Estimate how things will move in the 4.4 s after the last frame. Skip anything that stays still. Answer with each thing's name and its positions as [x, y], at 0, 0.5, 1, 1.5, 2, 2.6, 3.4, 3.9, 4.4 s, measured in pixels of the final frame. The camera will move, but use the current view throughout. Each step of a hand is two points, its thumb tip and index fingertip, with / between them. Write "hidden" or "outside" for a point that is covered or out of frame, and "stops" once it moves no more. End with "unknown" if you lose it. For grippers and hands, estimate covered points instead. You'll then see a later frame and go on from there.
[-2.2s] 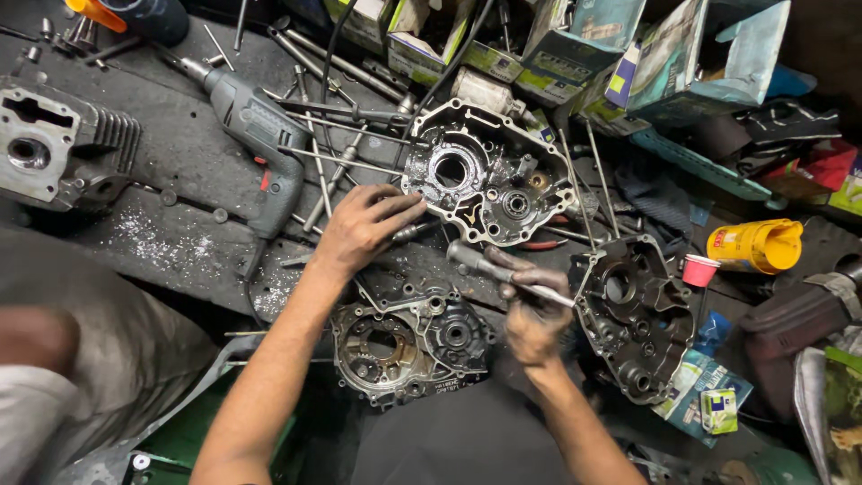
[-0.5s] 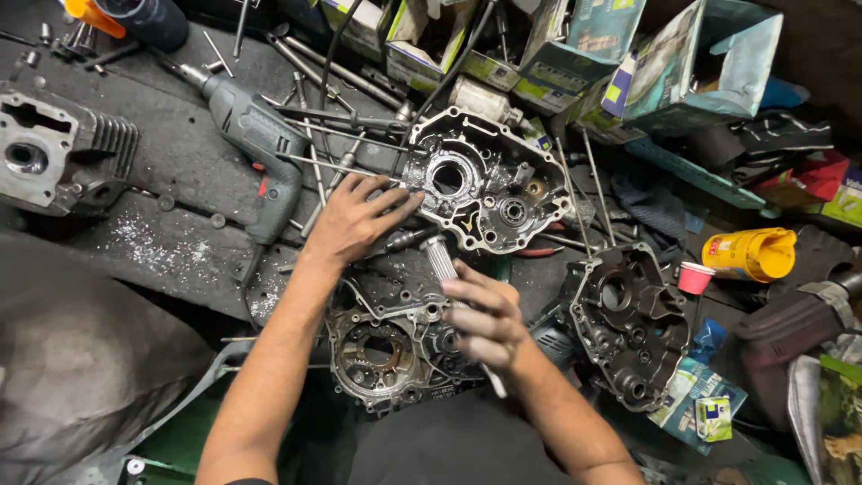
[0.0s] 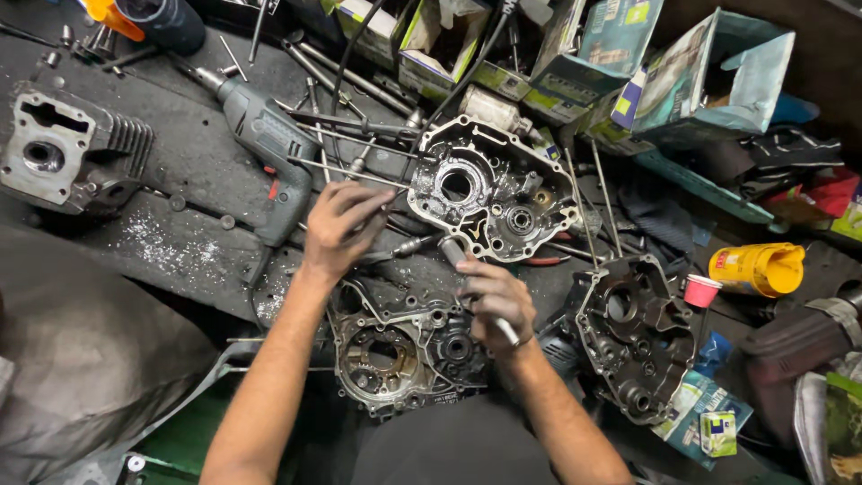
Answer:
splined steel shaft: [481, 290] [471, 291] [464, 289] [469, 340] [454, 295] [484, 352] [573, 244] [549, 331] [559, 353]
left hand: [384, 213]/[387, 191] [390, 242]/[419, 217] [395, 243]/[421, 214] [393, 228]/[420, 207] [395, 231]/[425, 208] [395, 226]/[422, 205] [381, 185]/[380, 168] [379, 185]/[366, 136] [367, 204]/[349, 186]
right hand: [469, 298]/[481, 300] [460, 311]/[472, 302] [460, 298]/[466, 303] [446, 335]/[452, 340] [442, 312]/[455, 311] [441, 311]/[453, 320] [586, 247]/[575, 238] [548, 347]/[530, 334] [549, 363]/[539, 351]

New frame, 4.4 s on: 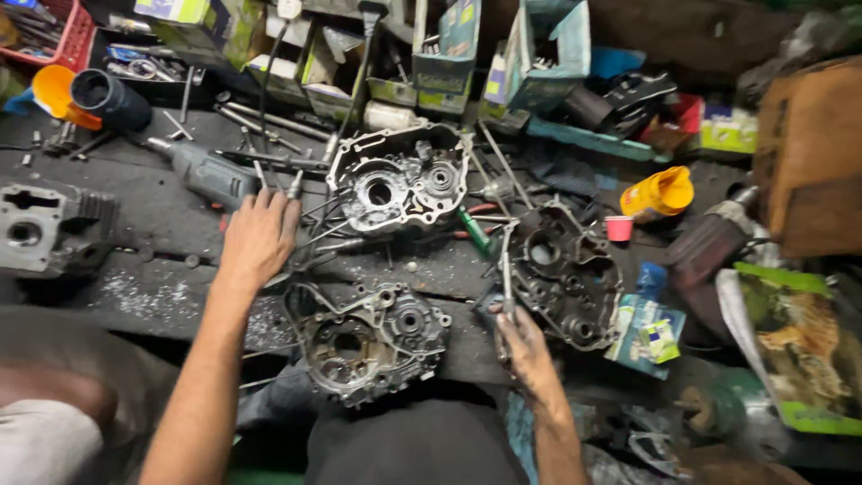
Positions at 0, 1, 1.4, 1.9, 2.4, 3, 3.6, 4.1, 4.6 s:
splined steel shaft: [508, 307] [448, 336] [431, 280] [395, 235] [421, 225] [423, 234] [430, 235] [423, 246] [428, 258]
left hand: [305, 213]/[288, 202] [364, 222]/[371, 215] [370, 233]/[380, 228] [367, 240]/[375, 236] stops
right hand: [500, 318]/[491, 311] [441, 343]/[433, 332] [419, 287]/[431, 270] [400, 238]/[415, 214] [403, 245]/[416, 224] [411, 246]/[422, 227] [415, 250]/[426, 235] [417, 254]/[432, 235] [420, 268]/[435, 247]

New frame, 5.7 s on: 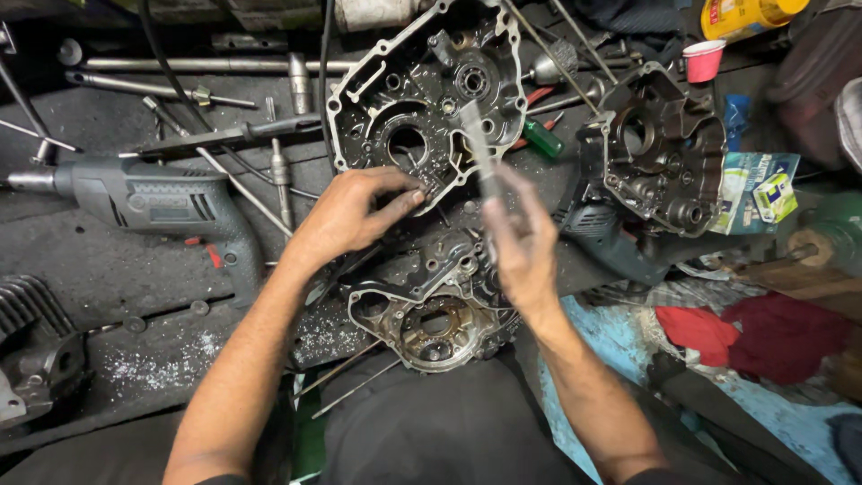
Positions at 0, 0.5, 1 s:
splined steel shaft: [489, 186] [465, 192] [494, 181]
right hand: [477, 212]/[478, 178] [471, 203]/[471, 169] [493, 201]/[500, 161]

